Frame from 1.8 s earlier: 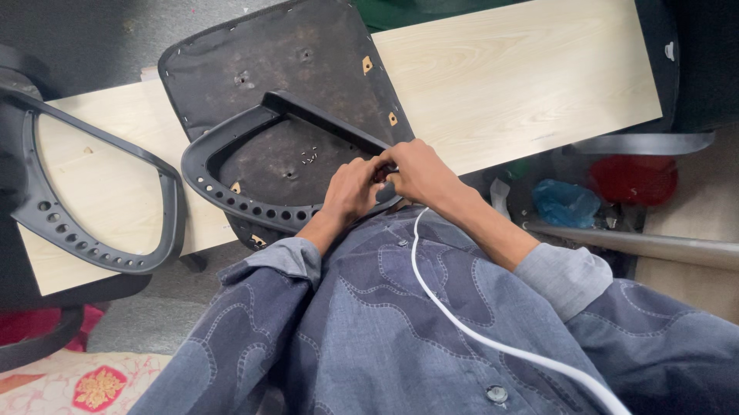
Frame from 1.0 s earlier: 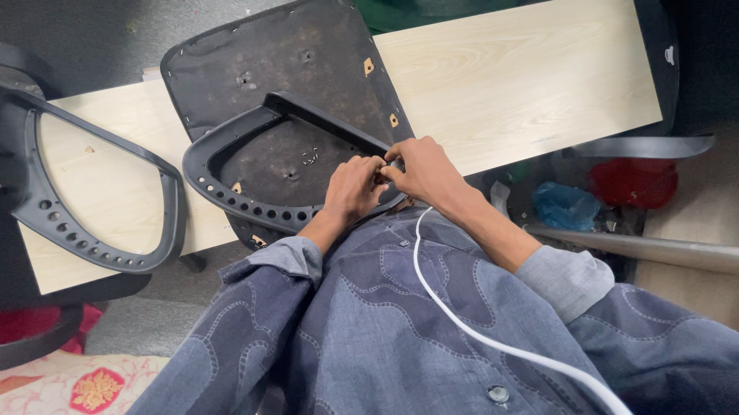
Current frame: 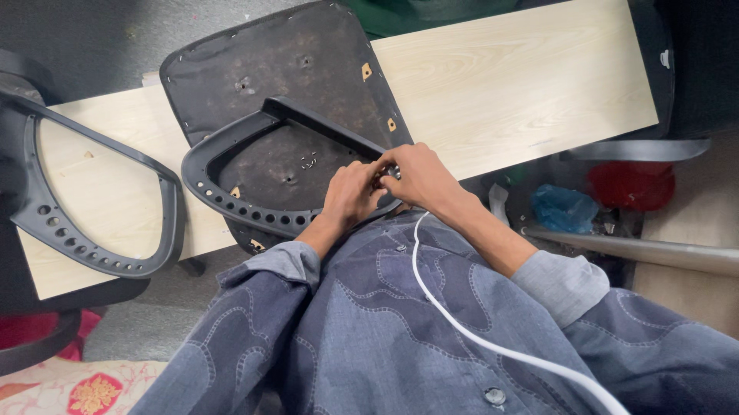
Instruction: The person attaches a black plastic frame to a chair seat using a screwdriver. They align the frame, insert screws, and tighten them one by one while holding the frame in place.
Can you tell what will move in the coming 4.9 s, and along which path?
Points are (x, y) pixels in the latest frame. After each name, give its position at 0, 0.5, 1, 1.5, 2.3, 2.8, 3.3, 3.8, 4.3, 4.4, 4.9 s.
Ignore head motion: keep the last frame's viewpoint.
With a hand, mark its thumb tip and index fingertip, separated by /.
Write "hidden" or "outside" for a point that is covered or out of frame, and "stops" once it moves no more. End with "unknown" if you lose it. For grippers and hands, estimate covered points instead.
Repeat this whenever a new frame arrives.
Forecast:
red and black screwdriver: (389, 174) (391, 177) (394, 176) (392, 179) (388, 179) (388, 181) (386, 184) stops
left hand: (383, 192)/(386, 170) (386, 193)/(385, 178) (387, 195)/(385, 181) (385, 195)/(386, 180) (385, 195)/(384, 180) (385, 196)/(385, 183) (383, 198)/(387, 181) (384, 201)/(382, 188) stops
right hand: (383, 181)/(378, 167) (389, 183)/(376, 171) (393, 183)/(379, 170) (387, 187)/(373, 172) (381, 186)/(387, 174) (384, 191)/(374, 176) (390, 190)/(372, 174) stops

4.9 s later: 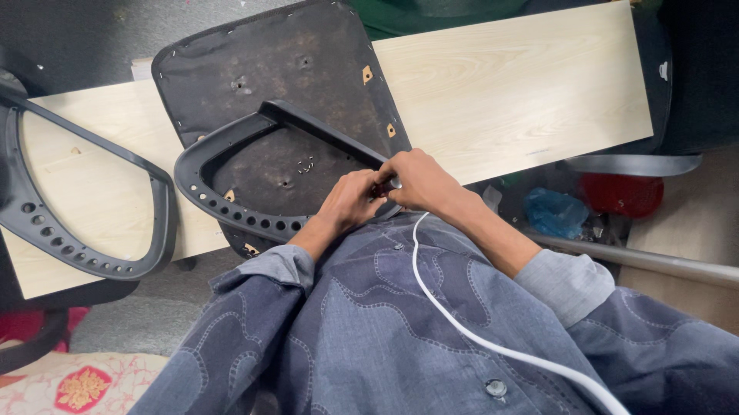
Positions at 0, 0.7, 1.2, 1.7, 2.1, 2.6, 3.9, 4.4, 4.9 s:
left hand: (385, 200)/(383, 187) (385, 197)/(384, 183) (385, 199)/(384, 184) (387, 200)/(384, 186) (386, 198)/(385, 183) (387, 198)/(386, 182) (357, 222)/(358, 217) (348, 223)/(343, 199) (349, 221)/(344, 202)
right hand: (392, 194)/(378, 180) (384, 182)/(391, 166) (389, 191)/(377, 178) (392, 194)/(376, 181) (387, 185)/(390, 175) (387, 187)/(397, 177) (372, 189)/(381, 188) (390, 202)/(380, 181) (390, 193)/(390, 174)

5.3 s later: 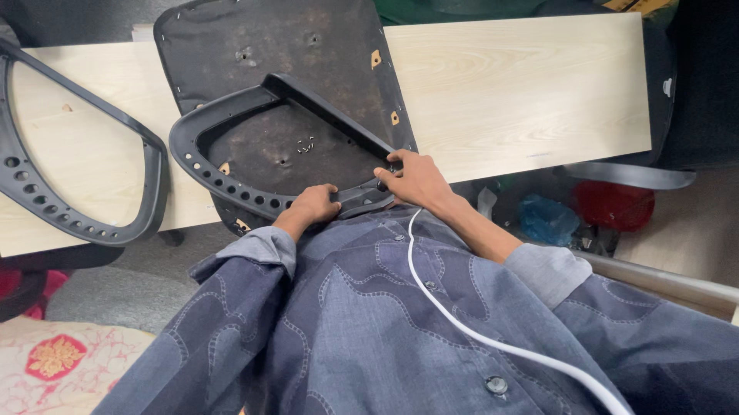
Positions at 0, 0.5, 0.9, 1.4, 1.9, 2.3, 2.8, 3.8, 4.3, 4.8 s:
red and black screwdriver: (389, 174) (392, 176) (385, 180) (383, 185) (381, 187) (374, 184) (377, 182) (381, 186) (378, 184) (385, 182)
left hand: (337, 207)/(333, 188) (338, 207)/(337, 190) (348, 202)/(348, 187) (354, 200)/(344, 193) (353, 199)/(352, 192) (351, 197)/(353, 191) (350, 196)/(354, 191) (350, 196)/(353, 191) (349, 196)/(352, 191) (347, 197)/(347, 186)
right hand: (381, 175)/(394, 161) (384, 184)/(391, 157) (387, 184)/(389, 164) (385, 181)/(389, 175) (379, 195)/(378, 174) (380, 193)/(368, 173) (375, 187)/(373, 171) (385, 188)/(388, 175) (382, 178)/(388, 180) (396, 189)/(381, 177)

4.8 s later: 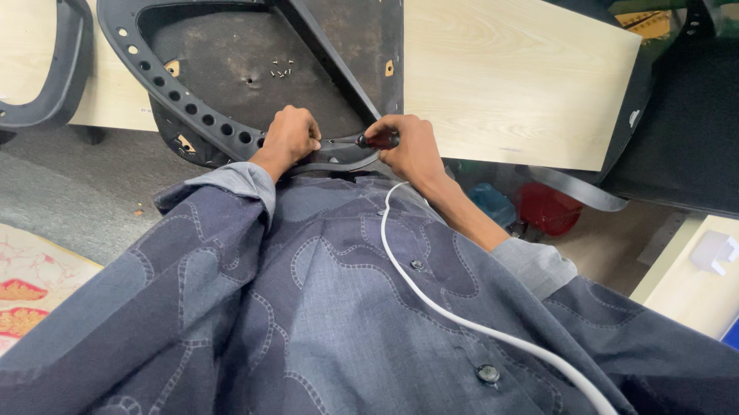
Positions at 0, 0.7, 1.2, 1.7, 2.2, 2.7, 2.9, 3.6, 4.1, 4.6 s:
black plastic armrest frame: (313, 33) (304, 34) (309, 34) (305, 36) (307, 40) (319, 48) (319, 48) (307, 42) stops
red and black screwdriver: (371, 141) (374, 139) (378, 137) (374, 136) (374, 135) (374, 138) (374, 137) (379, 138) (400, 145) (403, 148)
left hand: (317, 147)/(320, 134) (322, 134)/(325, 135) (326, 140)/(322, 132) (329, 163)/(324, 143) (317, 143)/(309, 148) (278, 83)/(270, 86) (275, 79)/(268, 76) (327, 163)/(314, 145) (309, 155)/(302, 147) (302, 155)/(297, 146)
right hand: (380, 152)/(369, 134) (384, 151)/(376, 134) (382, 148)/(378, 132) (379, 147)/(375, 130) (378, 146)/(374, 127) (380, 148)/(374, 130) (381, 148)/(373, 131) (383, 148)/(383, 131) (401, 147)/(409, 137) (404, 152)/(412, 142)

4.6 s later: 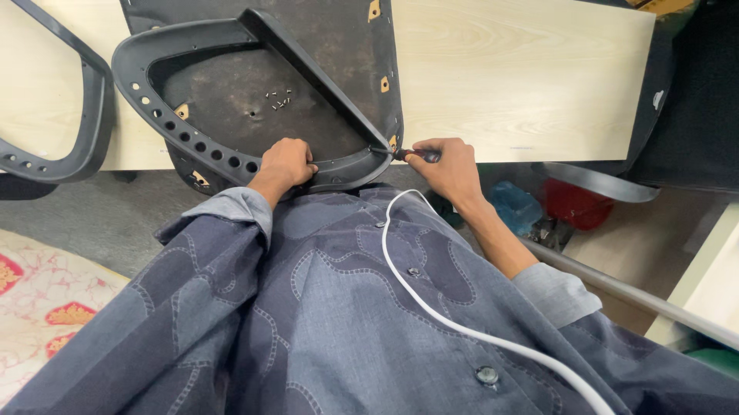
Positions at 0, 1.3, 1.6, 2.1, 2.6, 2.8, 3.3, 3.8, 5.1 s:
red and black screwdriver: (408, 154) (397, 163) (401, 156) (396, 156) (401, 152) (400, 148) (403, 142) (409, 141) (419, 143)
left hand: (314, 171)/(309, 163) (307, 171)/(305, 158) (303, 169)/(303, 159) (299, 169)/(303, 161) (333, 172)/(333, 165) (347, 173)/(348, 164) (387, 158)/(386, 146) (399, 157)/(404, 144) (402, 156)/(410, 136)
right hand: (409, 159)/(417, 148) (396, 179)/(387, 164) (402, 165)/(393, 152) (418, 164)/(392, 162) (407, 145)/(411, 148) (408, 158)/(396, 142) (394, 152)/(397, 138) (410, 149)/(404, 136) (417, 154)/(418, 136)

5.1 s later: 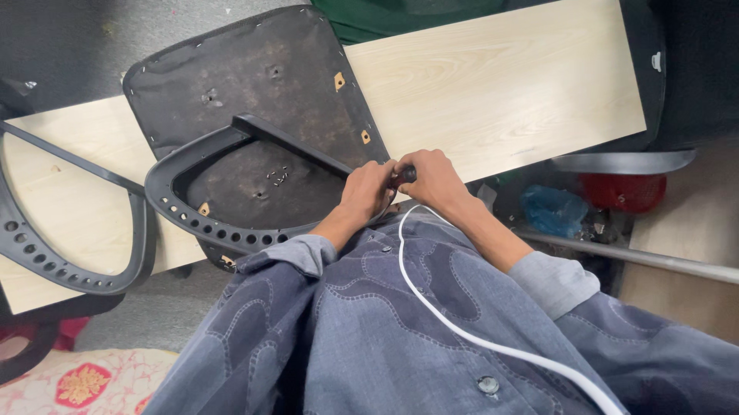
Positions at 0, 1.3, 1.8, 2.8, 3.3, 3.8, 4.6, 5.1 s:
black plastic armrest frame: (294, 145) (289, 144) (292, 145) (303, 134) (300, 139) (298, 132) (303, 121) (304, 122)
red and black screwdriver: (402, 176) (402, 174) (391, 181) (383, 183) (384, 181) (387, 176) (385, 170) (393, 170)
left hand: (393, 191)/(394, 172) (392, 202)/(387, 181) (378, 199)/(378, 200) (372, 182)/(385, 187) (379, 188)/(387, 184) (380, 169)/(392, 176) (388, 172)/(396, 173) (391, 174)/(401, 173)
right hand: (403, 187)/(399, 171) (394, 185)/(399, 170) (405, 184)/(384, 175) (384, 189)/(384, 168) (381, 186)/(387, 172) (382, 189)/(371, 172) (382, 177)/(384, 162) (395, 181)/(392, 164)

